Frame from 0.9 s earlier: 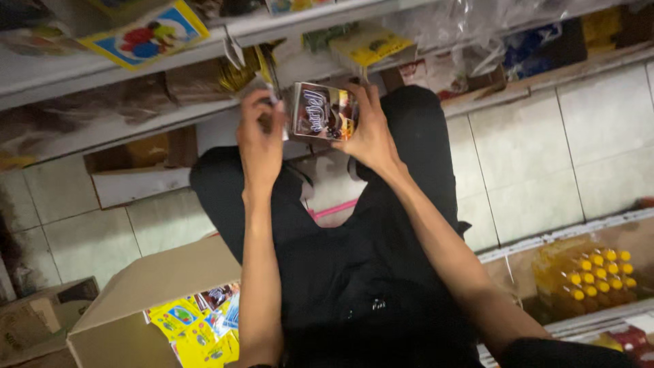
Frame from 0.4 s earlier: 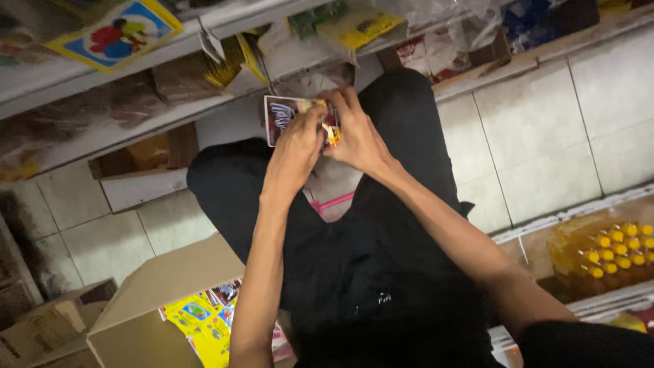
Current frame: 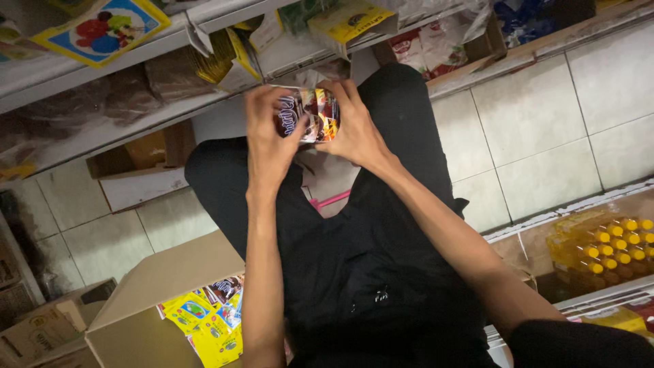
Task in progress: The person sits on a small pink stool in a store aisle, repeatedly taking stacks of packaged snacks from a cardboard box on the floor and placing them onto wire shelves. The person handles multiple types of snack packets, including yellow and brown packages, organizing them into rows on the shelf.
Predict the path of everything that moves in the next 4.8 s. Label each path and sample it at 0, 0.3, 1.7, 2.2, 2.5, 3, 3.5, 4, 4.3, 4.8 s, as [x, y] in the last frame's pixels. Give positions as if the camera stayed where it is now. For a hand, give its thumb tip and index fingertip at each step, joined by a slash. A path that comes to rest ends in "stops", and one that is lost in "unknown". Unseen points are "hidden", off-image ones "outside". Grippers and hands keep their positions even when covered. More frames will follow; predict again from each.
small display box of brown sachets: [310, 114] [304, 118] [275, 158] [229, 324] [218, 307] [219, 315] [216, 329] [219, 328] [222, 313] [218, 270]
brown sachet with red and white back: hidden hidden hidden hidden hidden hidden hidden [269, 330] outside [190, 361]
left hand: [307, 120]/[287, 89] [315, 124]/[260, 65] [260, 274]/[234, 256] [218, 325]/[203, 325] [243, 287]/[214, 291] [232, 299]/[204, 303] [224, 345]/[197, 341] [235, 325]/[237, 321] outside outside
right hand: [315, 140]/[323, 84] [312, 142]/[317, 85] [278, 207]/[290, 136] [255, 348]/[217, 301] [245, 333]/[213, 290] [246, 340]/[211, 297] [245, 351]/[207, 309] [245, 353]/[212, 305] [247, 337]/[215, 291] [241, 300]/[222, 248]

